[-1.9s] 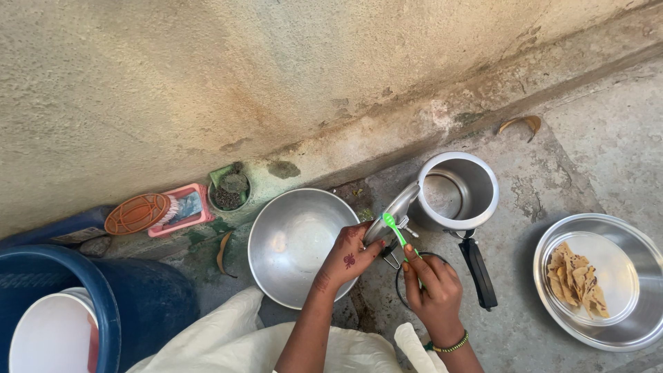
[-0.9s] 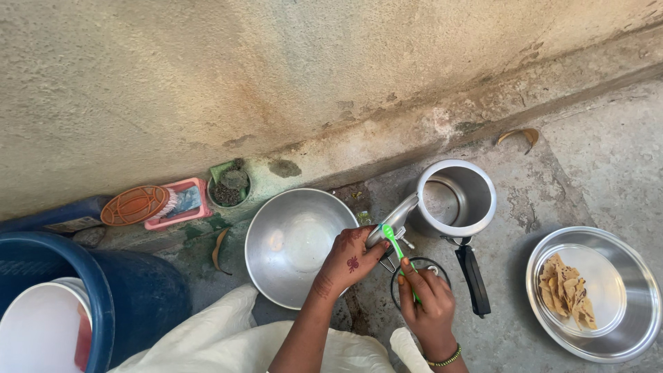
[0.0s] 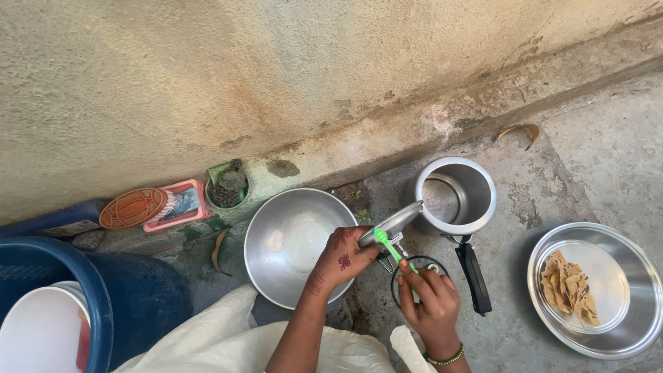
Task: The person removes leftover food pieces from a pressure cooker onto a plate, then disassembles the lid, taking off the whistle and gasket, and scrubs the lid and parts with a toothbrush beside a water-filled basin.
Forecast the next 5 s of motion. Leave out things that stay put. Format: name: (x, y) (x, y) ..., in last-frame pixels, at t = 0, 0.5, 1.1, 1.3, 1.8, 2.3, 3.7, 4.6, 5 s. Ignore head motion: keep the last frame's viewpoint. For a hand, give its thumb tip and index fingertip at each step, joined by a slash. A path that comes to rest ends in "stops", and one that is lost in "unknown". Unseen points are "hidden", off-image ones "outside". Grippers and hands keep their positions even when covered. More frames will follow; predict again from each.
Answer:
aluminium pressure cooker lid: (391, 225) (390, 228) (390, 228) (389, 226) (390, 230) (389, 228) (373, 215) (378, 221) (381, 220)
green toothbrush: (398, 257) (417, 253) (437, 250) (434, 251) (429, 252) (429, 250) (417, 242) (413, 246) (403, 249)
left hand: (376, 248)/(381, 237) (374, 249)/(379, 237) (375, 248)/(380, 232) (374, 248)/(377, 231) (376, 250)/(381, 235) (375, 250)/(381, 235) (354, 235)/(354, 220) (359, 241)/(373, 212) (360, 240)/(376, 215)
right hand: (404, 277)/(403, 260) (417, 272)/(420, 253) (435, 267)/(441, 250) (433, 269)/(438, 253) (429, 270)/(434, 254) (428, 269)/(433, 252) (418, 258)/(419, 240) (411, 262)/(415, 246) (404, 267)/(406, 249)

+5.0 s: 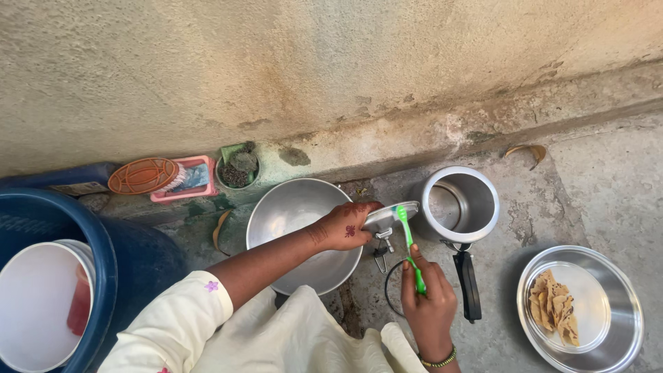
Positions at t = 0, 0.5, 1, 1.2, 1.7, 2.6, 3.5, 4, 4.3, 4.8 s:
left hand: (368, 235)/(385, 212) (366, 233)/(372, 219) (366, 234)/(368, 222) (365, 234)/(368, 222) (366, 234)/(364, 224) (366, 235)/(360, 223) (379, 237)/(374, 221) (382, 244)/(372, 232) stops

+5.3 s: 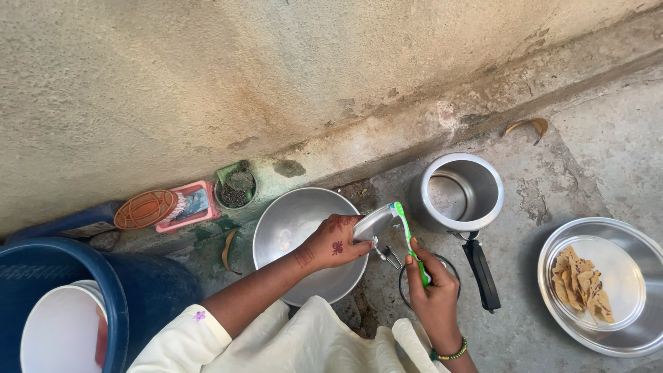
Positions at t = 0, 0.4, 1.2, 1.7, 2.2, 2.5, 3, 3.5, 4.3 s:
aluminium pressure cooker lid: (374, 223) (374, 223) (375, 222) (374, 223) (374, 223) (373, 223) (372, 224) (361, 225) (353, 217)
green toothbrush: (410, 242) (410, 241) (411, 240) (393, 252) (411, 242) (397, 249) (409, 241) (394, 247) (379, 245)
left hand: (371, 246)/(365, 229) (370, 246)/(361, 231) (370, 245)/(361, 232) (369, 246)/(359, 234) (369, 246)/(363, 230) (370, 245)/(363, 225) (366, 248)/(366, 223) (363, 242)/(358, 230) (351, 240)/(355, 227)
right hand: (409, 259)/(412, 241) (408, 258)/(413, 240) (408, 258)/(414, 240) (394, 271)/(396, 250) (408, 261)/(412, 242) (398, 269)/(400, 249) (407, 260)/(410, 242) (395, 266)/(396, 246) (380, 265)/(382, 244)

